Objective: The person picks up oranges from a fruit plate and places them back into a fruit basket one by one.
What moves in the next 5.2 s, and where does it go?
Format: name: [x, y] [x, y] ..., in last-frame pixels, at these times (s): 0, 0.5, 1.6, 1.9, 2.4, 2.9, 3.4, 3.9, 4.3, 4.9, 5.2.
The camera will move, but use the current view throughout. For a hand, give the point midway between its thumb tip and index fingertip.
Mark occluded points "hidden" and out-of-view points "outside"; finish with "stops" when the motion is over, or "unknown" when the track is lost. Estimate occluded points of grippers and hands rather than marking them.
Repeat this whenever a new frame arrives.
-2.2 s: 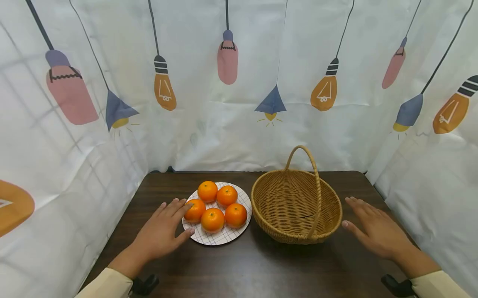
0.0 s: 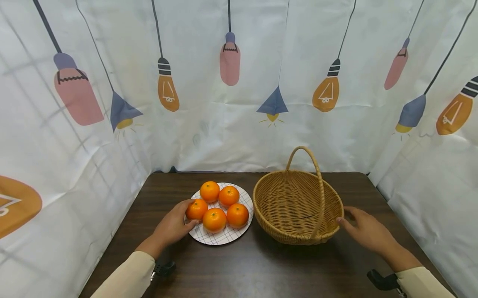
orange: [197, 209] [197, 210] [199, 201] [206, 200] [215, 199] [227, 198] [242, 199] [255, 201] [262, 201] [267, 205] [270, 208]
left hand: [187, 213] [187, 211] [188, 203] [195, 202] [205, 201] [218, 200] [232, 200] [247, 201] [253, 200] [262, 205] [265, 208]

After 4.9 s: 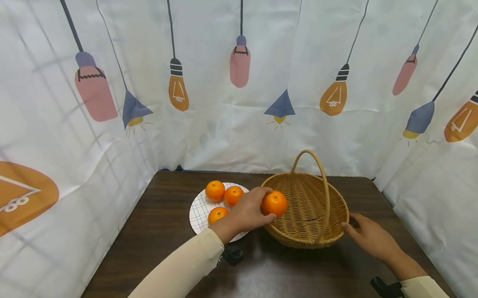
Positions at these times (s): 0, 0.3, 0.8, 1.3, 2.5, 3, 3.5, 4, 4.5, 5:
orange: [274, 203] [276, 206] [277, 208] [278, 210] [299, 210] stops
left hand: [267, 205] [270, 208] [273, 210] [275, 212] [269, 210] [253, 210] [228, 210] [214, 213] [209, 217] [208, 219]

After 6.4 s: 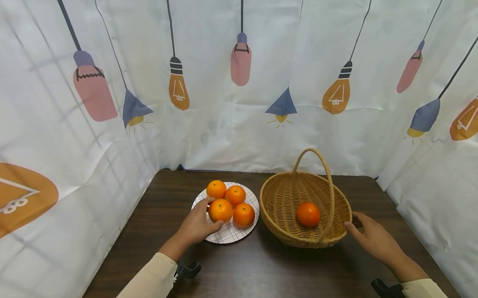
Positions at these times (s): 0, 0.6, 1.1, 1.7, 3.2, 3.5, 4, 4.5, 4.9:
orange: [220, 211] [229, 205] [240, 202] [251, 200] [277, 204] [279, 207] [280, 211] [288, 212] [288, 212]
left hand: [210, 213] [220, 206] [230, 203] [241, 200] [269, 204] [273, 207] [274, 211] stops

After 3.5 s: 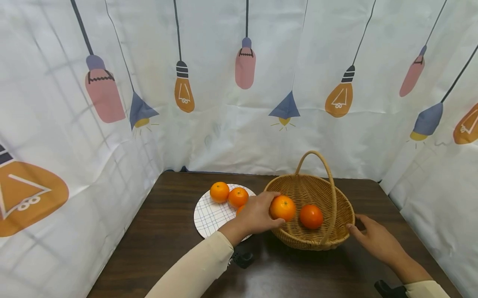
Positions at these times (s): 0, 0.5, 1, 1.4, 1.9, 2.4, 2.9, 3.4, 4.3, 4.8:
orange: [282, 209] [283, 212] [291, 213] stops
orange: [241, 210] [241, 210] [241, 210] [241, 210] [241, 210] [241, 210] [241, 210] [241, 210] [248, 216] [248, 219]
left hand: [275, 208] [277, 212] [277, 213] [274, 214] [263, 213] [247, 212] [236, 214] [236, 217] [240, 218] [240, 221]

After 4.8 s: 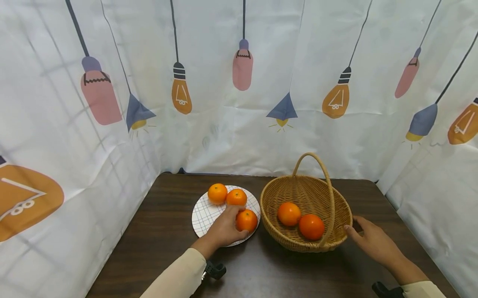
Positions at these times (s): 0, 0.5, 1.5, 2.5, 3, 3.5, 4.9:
orange: [246, 221] [244, 214] [253, 200] [276, 207] [279, 211] [289, 226] [289, 226]
left hand: [238, 223] [236, 216] [244, 201] [269, 209] [272, 212] [272, 214] [252, 209]

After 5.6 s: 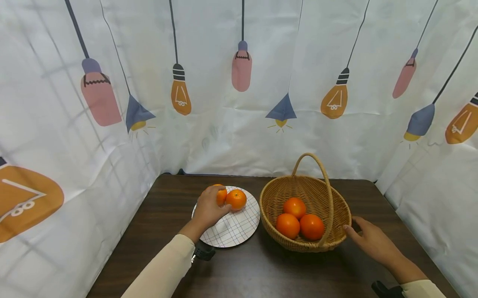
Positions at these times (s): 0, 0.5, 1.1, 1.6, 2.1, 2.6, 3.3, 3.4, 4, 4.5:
orange: [220, 195] [220, 195] [218, 193] [217, 193] [215, 192] [215, 188] [237, 187] [240, 187] [256, 187] [268, 190]
left hand: [220, 199] [210, 197] [210, 195] [209, 195] [207, 195] [205, 190] [229, 188] [231, 188] [248, 188] [261, 191]

